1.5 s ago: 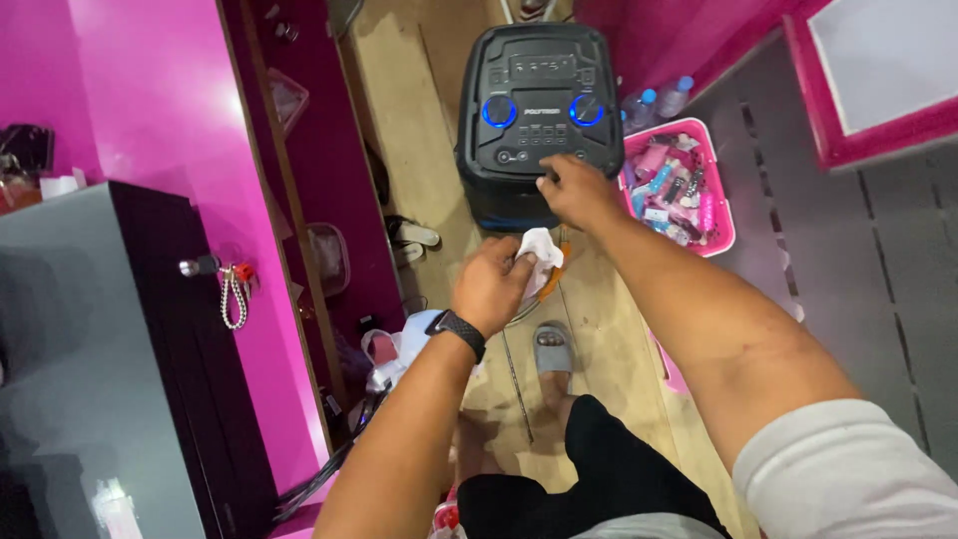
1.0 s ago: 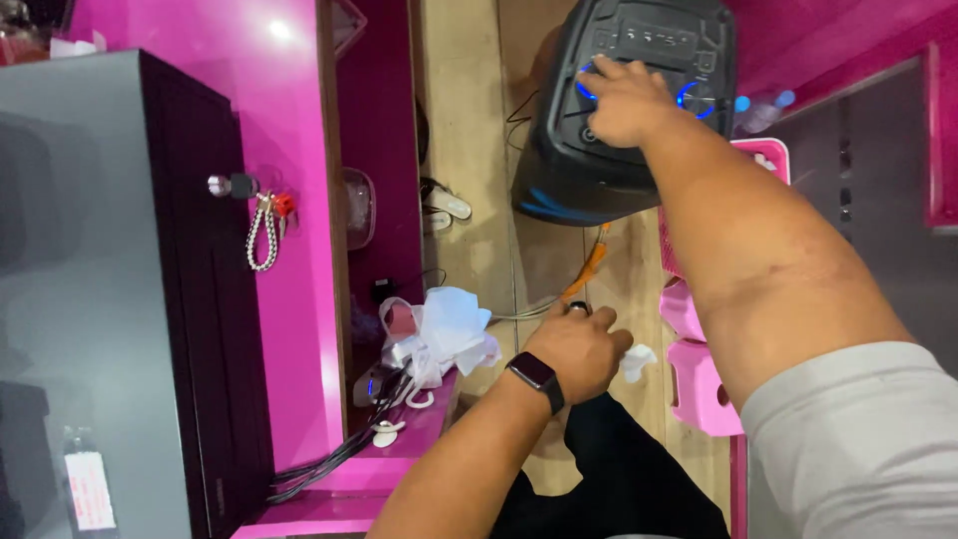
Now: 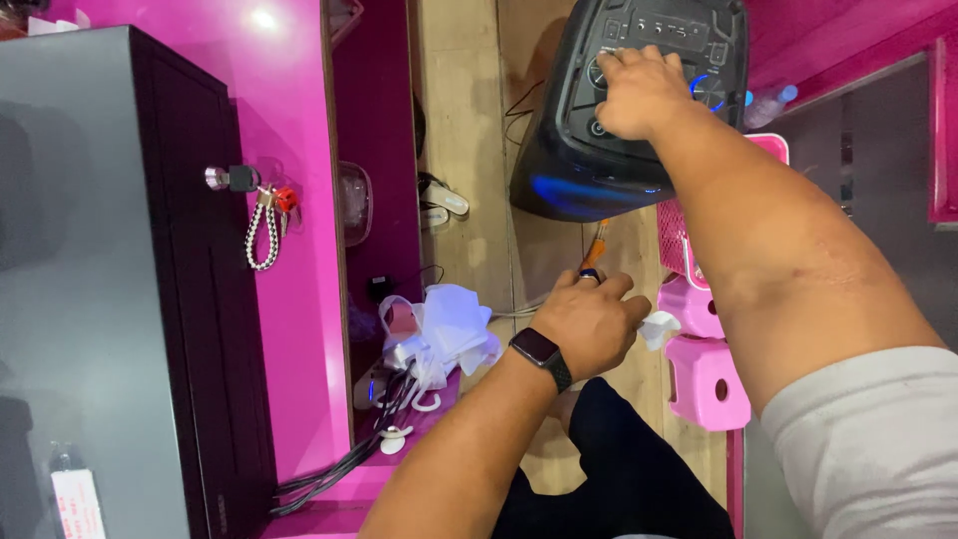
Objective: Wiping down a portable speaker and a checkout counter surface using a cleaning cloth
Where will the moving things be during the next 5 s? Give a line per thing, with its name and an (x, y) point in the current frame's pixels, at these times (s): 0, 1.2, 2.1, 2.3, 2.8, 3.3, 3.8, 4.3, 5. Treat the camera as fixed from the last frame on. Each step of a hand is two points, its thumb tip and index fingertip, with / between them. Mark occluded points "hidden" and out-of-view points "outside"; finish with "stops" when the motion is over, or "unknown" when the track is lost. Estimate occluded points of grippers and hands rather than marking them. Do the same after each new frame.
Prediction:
white cleaning cloth: (659, 328) (652, 304) (658, 315) (660, 314) (659, 312) (659, 312) (660, 313) (661, 318) (665, 320)
left hand: (624, 322)/(627, 319) (621, 305)/(622, 296) (629, 311)/(628, 307) (627, 314)/(629, 306) (628, 312)/(627, 304) (628, 310)/(629, 303) (631, 311)/(632, 303) stops
right hand: (602, 106)/(602, 55) (600, 85)/(623, 57) (597, 111)/(602, 47) (599, 105)/(606, 46) (591, 111)/(599, 51) (591, 94)/(601, 51) (724, 88)/(716, 67) (708, 104)/(719, 72) (694, 101)/(721, 73)

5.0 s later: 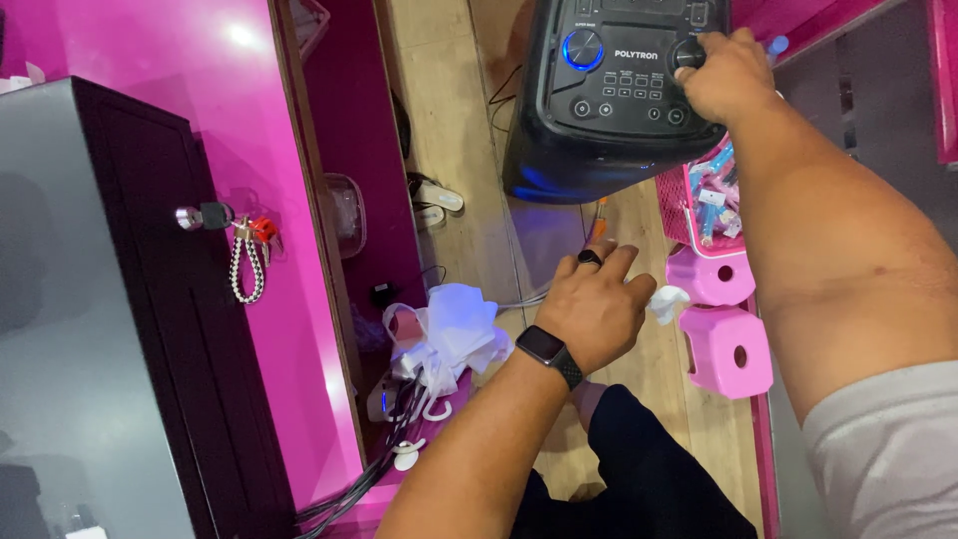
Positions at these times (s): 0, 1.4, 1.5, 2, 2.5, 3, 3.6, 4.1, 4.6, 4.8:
white cleaning cloth: (668, 304) (28, 456) (2, 495) outside outside outside outside outside outside outside
left hand: (636, 304)/(637, 296) (58, 482)/(93, 464) (50, 498)/(72, 481) outside outside outside outside outside outside outside
right hand: (677, 69)/(703, 35) outside/(82, 473) outside/(66, 536) outside outside outside outside outside outside outside

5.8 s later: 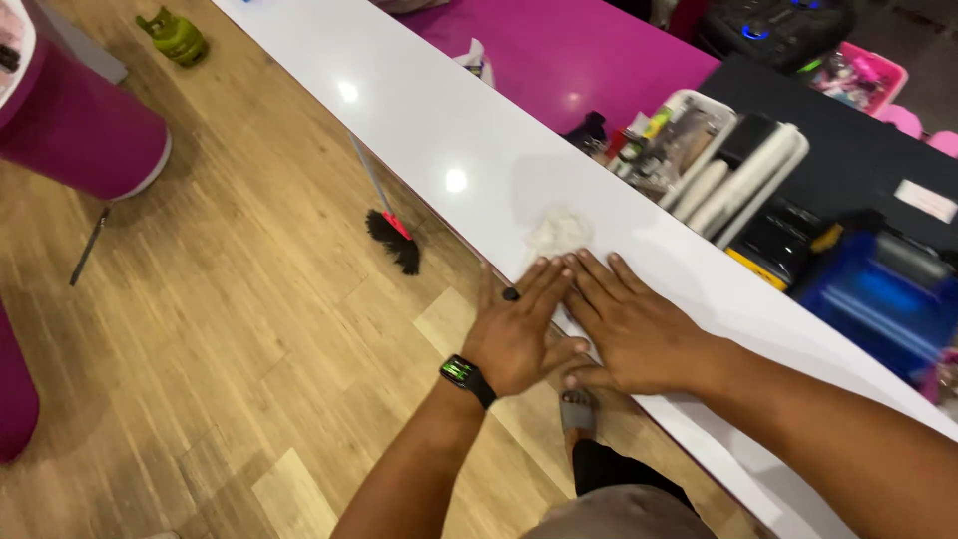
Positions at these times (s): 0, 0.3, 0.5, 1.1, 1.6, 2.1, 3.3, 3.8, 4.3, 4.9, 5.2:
white cleaning cloth: (560, 237) (463, 130) (415, 79) outside (377, 29) (556, 186) (353, 1) (354, 17) (574, 165) (771, 337) (615, 211)
left hand: (592, 352)/(570, 272) (492, 206)/(473, 161) (435, 133)/(427, 107) (333, 16)/(335, 8) (389, 86)/(390, 54) (515, 263)/(548, 209) (317, 19)/outside (347, 49)/(350, 16) (484, 185)/(522, 136) (534, 232)/(586, 186) (539, 215)/(585, 194)
right hand: (563, 391)/(562, 289) (463, 255)/(467, 177) (408, 189)/(419, 122) (305, 71)/(326, 18) (356, 130)/(380, 72) (491, 292)/(537, 242) (284, 65)/(338, 24) (285, 74)/(336, 40) (480, 204)/(550, 178) (671, 305)/(771, 325) (520, 220)/(581, 208)

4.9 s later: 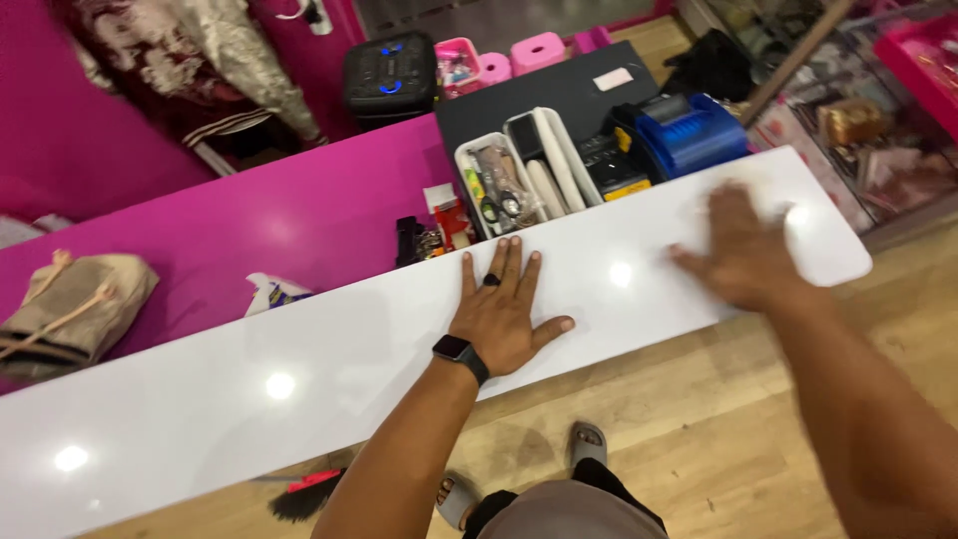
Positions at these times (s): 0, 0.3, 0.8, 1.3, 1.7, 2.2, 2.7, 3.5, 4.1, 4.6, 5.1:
white cleaning cloth: (730, 202) (583, 246) (672, 215) (415, 292) (307, 342) (628, 255) (640, 248) (302, 368) (736, 279) (787, 250) (870, 235)
left hand: (572, 322)/(537, 256) (544, 309)/(540, 262) (542, 313)/(538, 265) (401, 351)/(395, 308) (317, 397)/(299, 361) (608, 316)/(588, 270) (620, 319)/(600, 271) (335, 412)/(286, 382) (709, 352)/(661, 277) (705, 368)/(677, 293) (810, 339)/(776, 259)
right hand: (667, 252)/(709, 198) (540, 329)/(551, 272) (604, 285)/(640, 229) (399, 407)/(403, 331) (320, 460)/(308, 382) (576, 359)/(601, 278) (586, 367)/(608, 273) (319, 501)/(297, 409) (688, 354)/(709, 292) (721, 304)/(755, 259) (795, 271)/(832, 237)

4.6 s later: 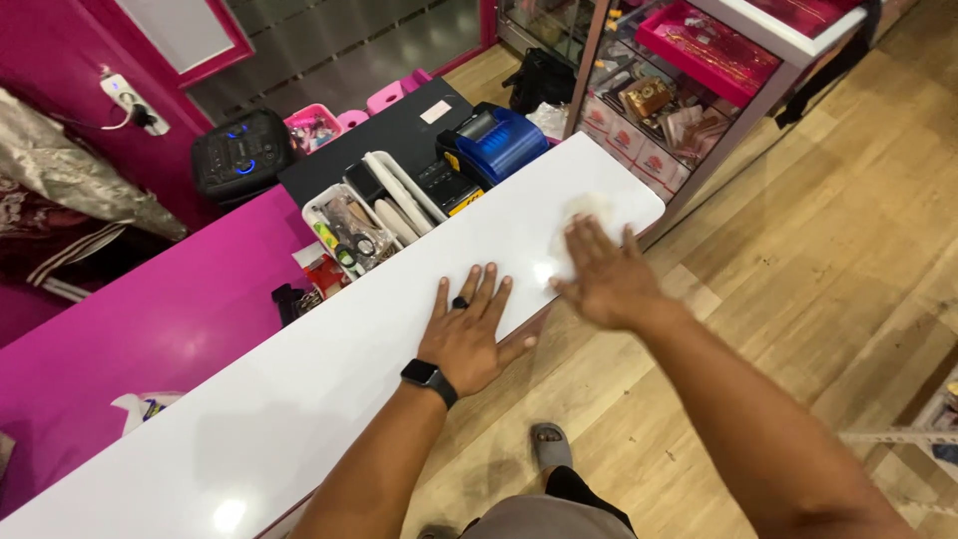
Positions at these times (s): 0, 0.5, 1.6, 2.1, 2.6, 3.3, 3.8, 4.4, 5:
white cleaning cloth: (585, 217) (642, 187) (338, 289) (86, 480) outside (332, 345) (330, 370) outside outside
left hand: (540, 335)/(511, 279) (614, 283)/(580, 227) (376, 383)/(333, 331) outside/(103, 507) outside (386, 411)/(341, 342) (399, 438)/(359, 379) outside outside
right hand: (552, 276)/(571, 231) (601, 231)/(622, 195) (334, 379)/(339, 319) outside/(118, 510) outside (368, 436)/(349, 376) (413, 471)/(369, 397) outside outside

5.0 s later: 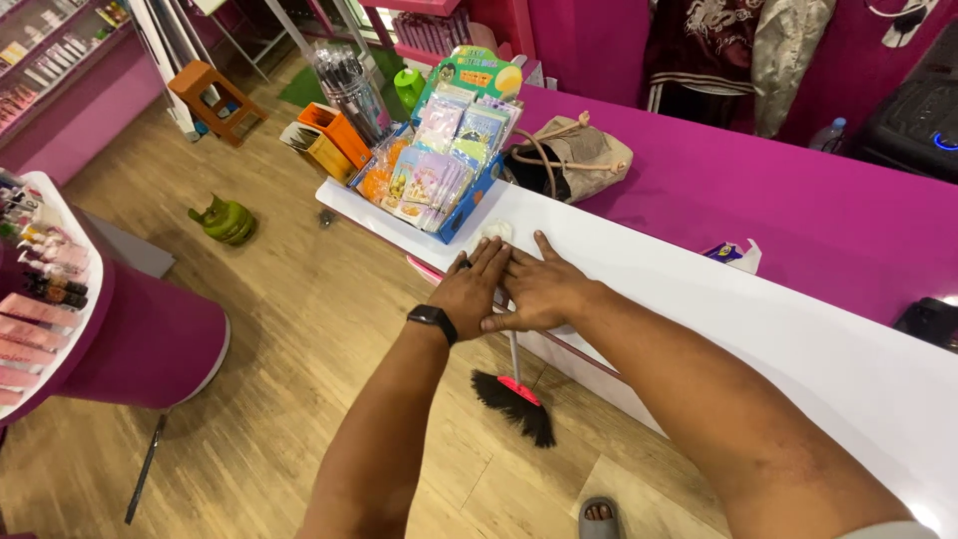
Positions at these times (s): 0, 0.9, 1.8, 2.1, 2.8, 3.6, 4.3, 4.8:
white cleaning cloth: (495, 238) (674, 257) outside outside outside (735, 331) outside outside
left hand: (514, 319)/(505, 251) (652, 339)/(684, 275) outside outside (947, 497)/outside (677, 418)/(718, 347) outside outside
right hand: (470, 328)/(485, 267) (640, 360)/(653, 293) outside outside (924, 499)/outside (703, 483)/(701, 371) outside outside

